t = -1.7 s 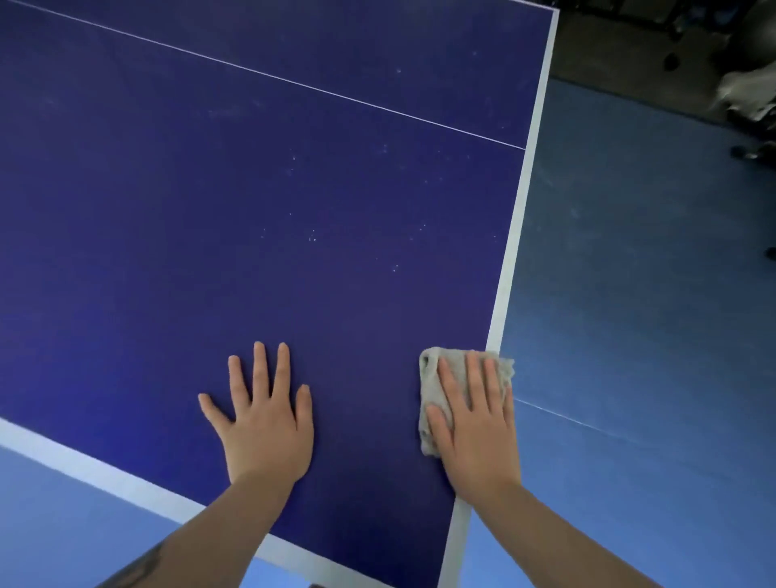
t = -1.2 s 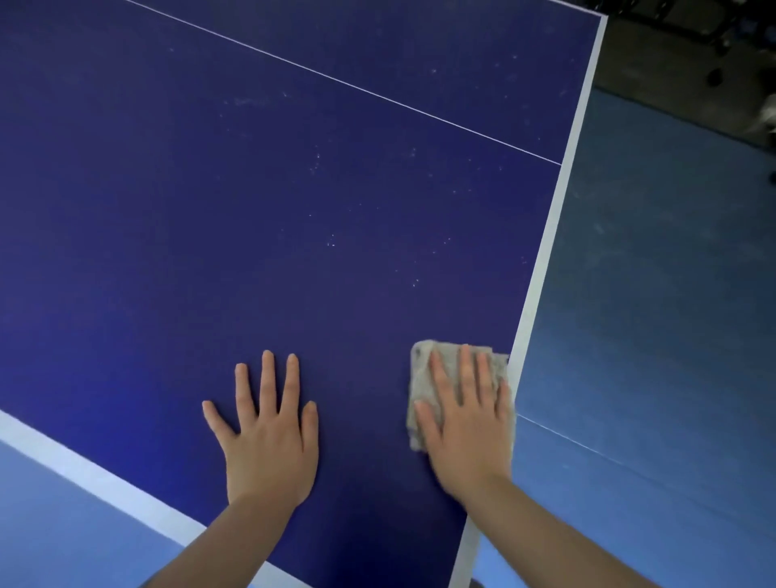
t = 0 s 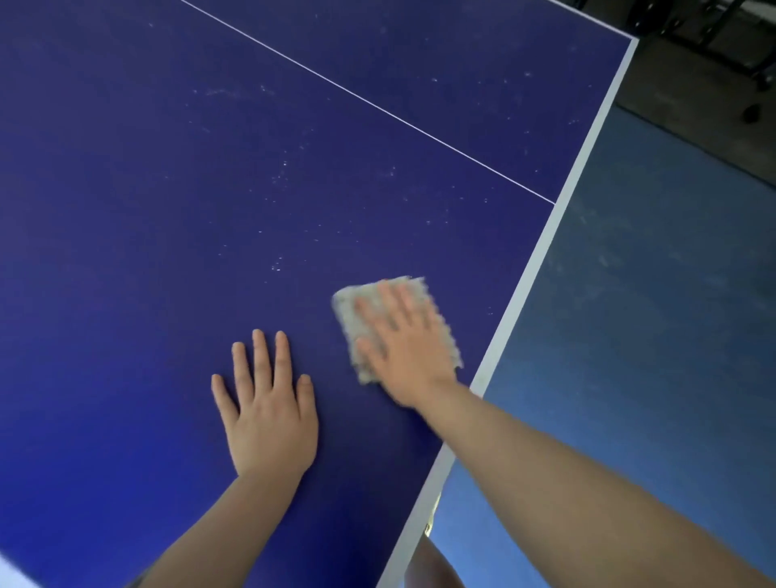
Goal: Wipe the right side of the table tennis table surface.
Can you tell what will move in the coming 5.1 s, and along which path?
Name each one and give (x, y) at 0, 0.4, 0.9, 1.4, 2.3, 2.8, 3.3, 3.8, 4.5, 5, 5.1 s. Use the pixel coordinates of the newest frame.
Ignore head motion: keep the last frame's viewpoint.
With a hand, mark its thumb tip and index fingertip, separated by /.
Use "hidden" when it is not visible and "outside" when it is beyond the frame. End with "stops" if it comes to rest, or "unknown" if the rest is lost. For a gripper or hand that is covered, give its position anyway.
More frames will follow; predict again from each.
gray cleaning cloth: (394, 330) (430, 324) (441, 293) (427, 271) (304, 317) (311, 285) (262, 269) (309, 259) (314, 276) (344, 251) (346, 226)
left hand: (298, 377)/(273, 338) (332, 347)/(307, 308) (331, 348)/(307, 311) (336, 346)/(298, 316) (212, 344)/(170, 312) (186, 345)/(166, 306) (117, 262)/(104, 220) (123, 256)/(113, 216) (184, 254)/(192, 218) (278, 236)/(288, 208) (281, 235)/(289, 204)
right hand: (370, 333)/(370, 291) (407, 329)/(398, 290) (419, 303)/(402, 266) (406, 278)/(394, 244) (270, 331)/(261, 291) (278, 284)/(287, 246) (232, 260)/(255, 225) (280, 245)/(302, 214) (282, 260)/(311, 240) (315, 235)/(341, 213) (321, 215)/(338, 189)

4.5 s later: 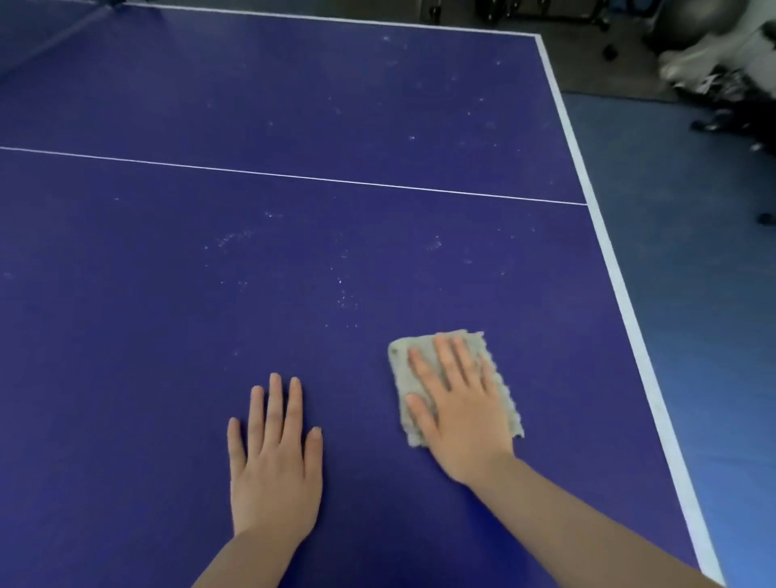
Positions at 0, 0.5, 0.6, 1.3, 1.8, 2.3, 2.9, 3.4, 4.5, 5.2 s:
gray cleaning cloth: (452, 388) (469, 348) (449, 321) (580, 259) (606, 266) (536, 373) (285, 432) (242, 391) (317, 280) (566, 363)
left hand: (308, 431)/(289, 387) (383, 360)/(370, 325) (384, 358)/(369, 321) (417, 342)/(408, 313) (417, 343)/(409, 313) (321, 356)/(308, 312) (155, 368)/(146, 334) (162, 378)/(151, 345) (238, 349)/(225, 318) (296, 374)/(293, 334)
right hand: (416, 387)/(420, 349) (436, 346)/(436, 309) (422, 322)/(416, 286) (556, 242)/(570, 225) (588, 261)/(603, 239) (504, 355)/(523, 325) (243, 436)/(260, 394) (200, 394)/(222, 359) (289, 283)/(290, 254) (537, 342)/(560, 318)

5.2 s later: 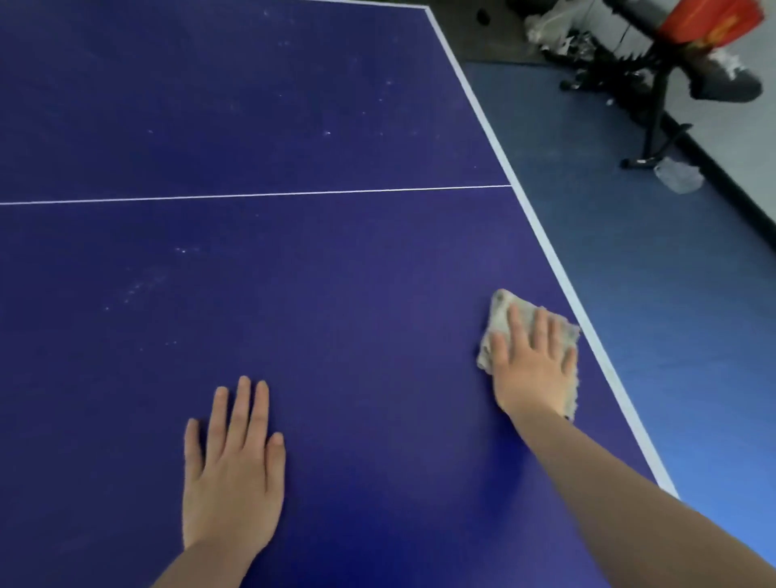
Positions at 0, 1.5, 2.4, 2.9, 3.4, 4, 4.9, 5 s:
gray cleaning cloth: (530, 349) (310, 392) (29, 441) outside outside outside outside outside
left hand: (266, 436)/(250, 389) (77, 525)/(30, 485) outside outside outside outside outside outside
right hand: (501, 335)/(515, 305) (270, 400)/(274, 354) outside/(24, 377) outside outside outside outside outside

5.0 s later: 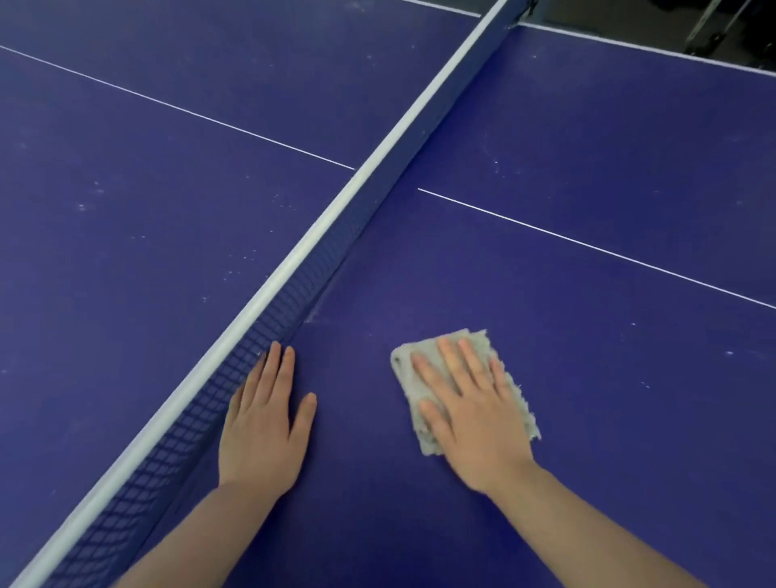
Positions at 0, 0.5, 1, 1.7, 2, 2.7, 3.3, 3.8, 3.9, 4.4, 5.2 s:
gray cleaning cloth: (463, 392) (340, 331) (440, 282) (435, 314) (484, 273) (466, 299) (622, 336) (716, 395) (755, 442) outside outside
left hand: (308, 394)/(284, 346) (278, 387)/(247, 339) (280, 386)/(256, 338) (376, 320)/(363, 289) (380, 309)/(368, 278) (391, 301)/(377, 266) (481, 347)/(473, 308) (541, 384)/(532, 344) (556, 394)/(544, 352) (698, 427)/(669, 373) (634, 336)/(616, 292)
right hand: (432, 392)/(427, 354) (309, 343)/(293, 310) (413, 270)/(421, 239) (403, 318)/(400, 283) (455, 263)/(459, 234) (434, 294)/(433, 262) (594, 323)/(604, 288) (677, 373)/(690, 337) (718, 417)/(725, 374) outside/(774, 449) outside/(773, 361)

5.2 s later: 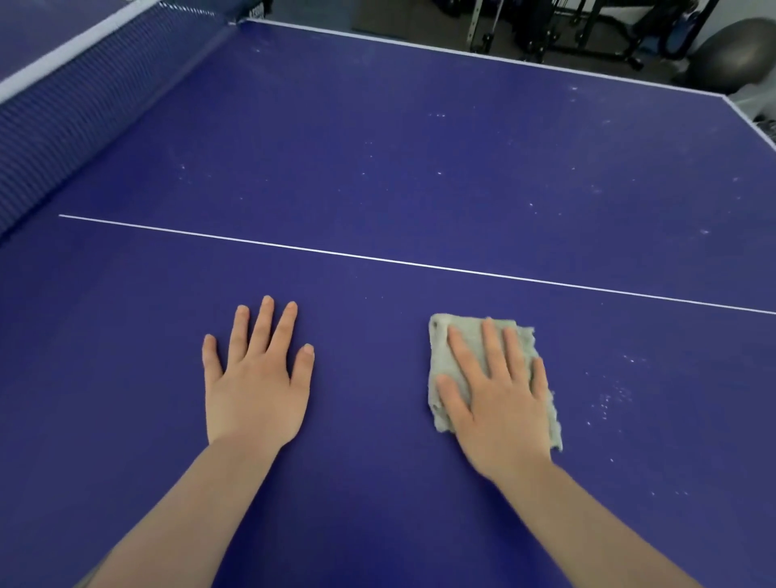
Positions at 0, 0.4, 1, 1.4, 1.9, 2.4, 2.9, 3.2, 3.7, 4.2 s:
gray cleaning cloth: (491, 379) (447, 316) (414, 396) (587, 505) (642, 512) (602, 448) (518, 406) (556, 393) (409, 350) (426, 345)
left hand: (300, 342)/(282, 294) (301, 340)/(281, 294) (297, 341)/(279, 299) (368, 483)/(352, 409) (486, 458)/(454, 390) (493, 441)/(456, 376) (480, 444)/(429, 367) (422, 398)/(383, 343) (301, 360)/(274, 312) (299, 359)/(271, 313)
right hand: (445, 374)/(451, 327) (410, 304)/(414, 269) (370, 402)/(374, 343) (539, 499)/(532, 434) (601, 504)/(578, 444) (570, 452)/(540, 400) (483, 410)/(468, 361) (524, 387)/(514, 333) (377, 353)/(371, 301) (392, 340)/(394, 293)

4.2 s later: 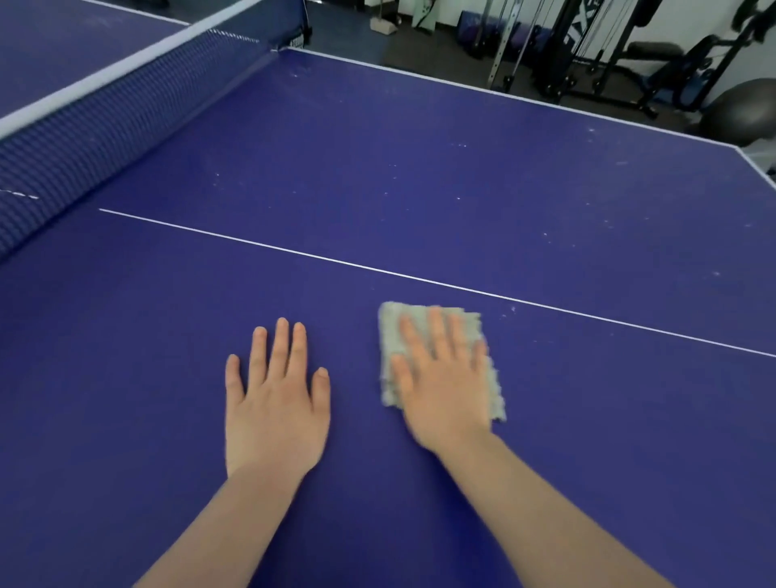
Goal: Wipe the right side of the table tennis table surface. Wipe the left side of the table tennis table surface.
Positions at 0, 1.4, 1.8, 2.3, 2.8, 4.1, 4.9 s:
gray cleaning cloth: (439, 360) outside outside outside outside outside outside
left hand: (315, 362)/(291, 316) (634, 416)/(601, 367) (739, 570)/(688, 499) outside outside outside outside
right hand: (407, 352)/(410, 308) outside outside outside outside outside outside

